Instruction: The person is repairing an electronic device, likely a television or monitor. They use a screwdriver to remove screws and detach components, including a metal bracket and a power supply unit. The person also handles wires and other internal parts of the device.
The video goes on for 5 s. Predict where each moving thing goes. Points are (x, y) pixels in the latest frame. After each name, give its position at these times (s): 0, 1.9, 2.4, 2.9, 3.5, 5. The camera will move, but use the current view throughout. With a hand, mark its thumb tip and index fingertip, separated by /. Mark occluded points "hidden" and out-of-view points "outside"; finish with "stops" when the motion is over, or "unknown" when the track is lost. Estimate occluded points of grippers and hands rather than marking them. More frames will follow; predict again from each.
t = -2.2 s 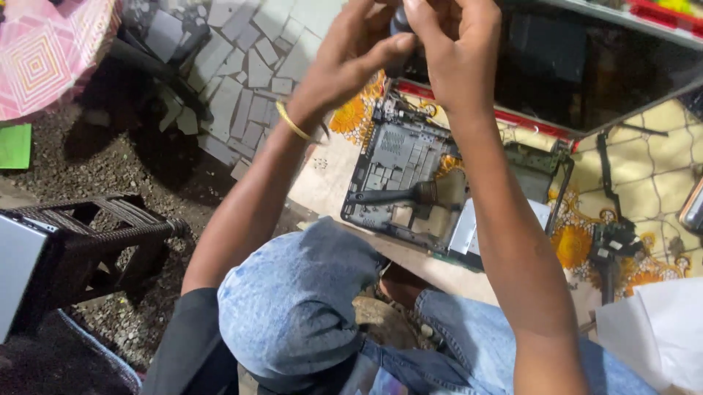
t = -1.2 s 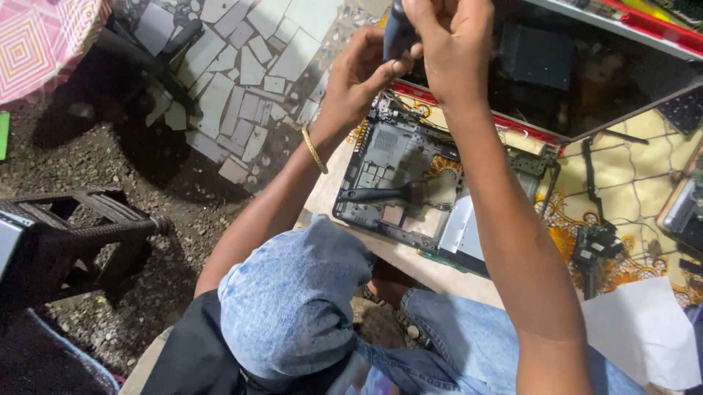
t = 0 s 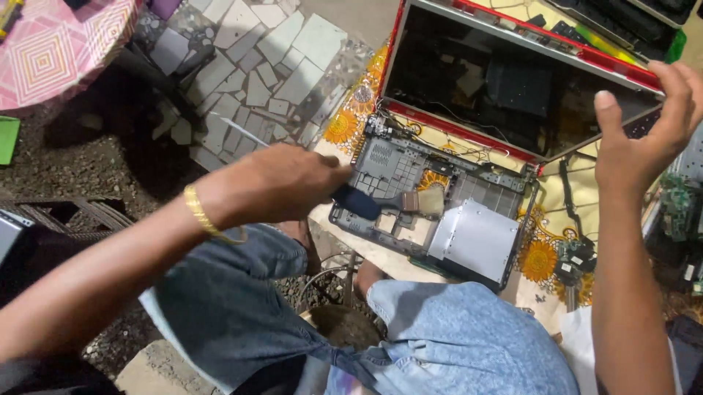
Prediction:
blue-handled screwdriver: (319, 184) (343, 200) (343, 202) (341, 202) (340, 203) (397, 324)
dark-handled paintbrush: (400, 202) (400, 202) (400, 202) (400, 202) (400, 202) (438, 343)
left hand: (329, 187)/(328, 190) (359, 217)/(361, 203) (358, 216)/(362, 203) (357, 214)/(362, 200) (355, 215)/(359, 201) (403, 343)/(421, 333)
right hand: (607, 94)/(649, 68) outside/(516, 379) unknown

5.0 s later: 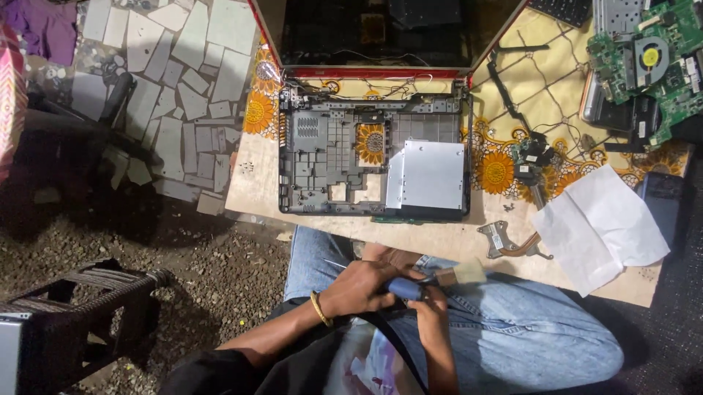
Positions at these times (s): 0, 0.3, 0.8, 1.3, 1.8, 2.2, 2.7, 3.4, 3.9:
blue-handled screwdriver: (379, 281) (385, 270) (370, 262) (425, 258) (273, 189) (268, 173) (286, 177) stops
dark-handled paintbrush: (435, 280) (439, 252) (453, 236) (480, 255) (473, 251) (468, 248) (469, 245) (420, 226) (413, 133)
left hand: (394, 294)/(408, 278) (409, 283)/(417, 260) (390, 273)/(392, 257) (429, 262)/(445, 238) (282, 181)/(276, 170) (278, 155)/(259, 148) (300, 164)/(280, 151) (390, 230)/(401, 220) (418, 155)/(420, 146)
right hand: (411, 301)/(412, 281) (429, 261)/(418, 255) (440, 242)/(434, 237) (465, 265)/(469, 263) (462, 258)/(456, 256) (456, 253)/(450, 255) (456, 252)/(449, 250) (420, 246)/(408, 247) (394, 255)/(385, 255)

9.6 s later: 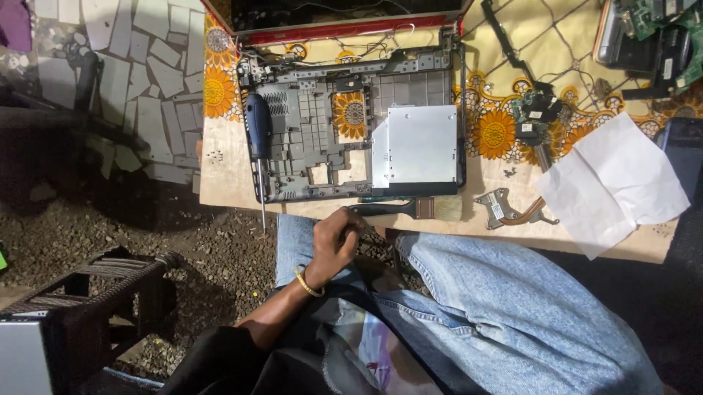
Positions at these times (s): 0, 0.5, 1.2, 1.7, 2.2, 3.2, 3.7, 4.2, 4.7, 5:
silver optical drive: (416, 148) (416, 148) (416, 148) (412, 146) (415, 154) (439, 142) (605, 61) (521, 81) (410, 153) (389, 169)
left hand: (354, 221)/(364, 226) (357, 227)/(367, 227) (356, 226)/(361, 227) (357, 229)/(363, 232) (360, 231)/(363, 233) (341, 202)/(348, 205) (347, 204)/(350, 199) (347, 202)/(350, 198) (346, 200)/(352, 195) (341, 197)/(342, 185)

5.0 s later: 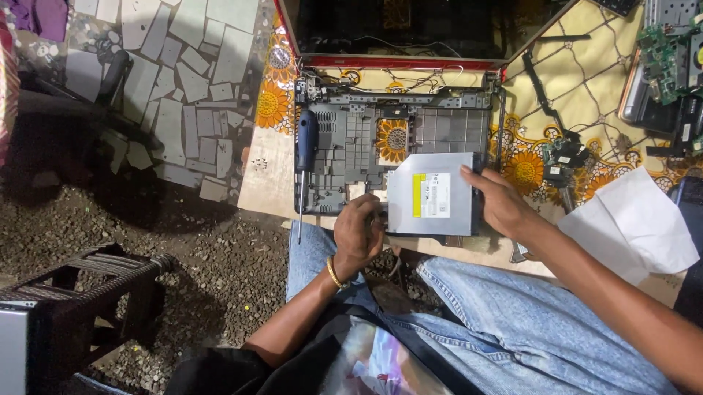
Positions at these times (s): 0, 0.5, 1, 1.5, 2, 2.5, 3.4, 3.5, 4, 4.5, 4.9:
long black plastic bracket: (542, 94) (542, 94) (542, 94) (542, 98) (559, 71) (614, 61) (416, 130) (400, 139) (390, 115) stops
left hand: (375, 217)/(378, 205) (377, 218)/(384, 216) (372, 223)/(379, 218) (361, 238)/(368, 235) (350, 236)/(359, 235) (348, 224)/(359, 227) (336, 217)/(346, 218) (334, 214)/(343, 216) (332, 211)/(341, 211) (340, 203)/(347, 199) (377, 148)/(374, 116)
right hand: (454, 163)/(463, 172) (462, 184)/(472, 203) (581, 116)/(578, 124) (540, 103)/(540, 86) (552, 89)/(557, 72) (615, 38)/(630, 29) (429, 130)/(419, 124) (409, 134)/(402, 131) (397, 109)/(391, 109) (393, 114)/(390, 115) (391, 114)/(389, 112)

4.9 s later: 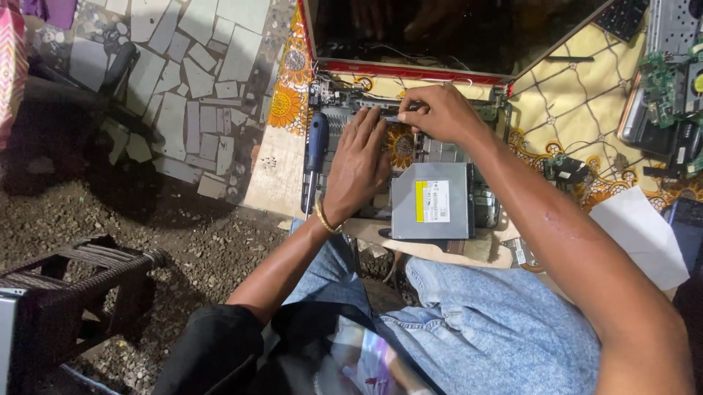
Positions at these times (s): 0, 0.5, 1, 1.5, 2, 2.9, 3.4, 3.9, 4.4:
left hand: (388, 151)/(386, 120) (389, 153)/(385, 118) (390, 157)/(385, 119) (387, 158)/(382, 121) (390, 162)/(396, 122) (421, 152)/(424, 130) (434, 146)/(430, 125) (426, 154)/(423, 128) (416, 147)/(416, 134)
right hand: (403, 119)/(401, 118) (401, 117)/(397, 115) (404, 121)/(410, 110) (416, 111)/(418, 104) (476, 112)/(478, 108) (473, 108)/(471, 104) (466, 118)/(466, 107) (526, 96)/(526, 90) (568, 104)/(570, 96)

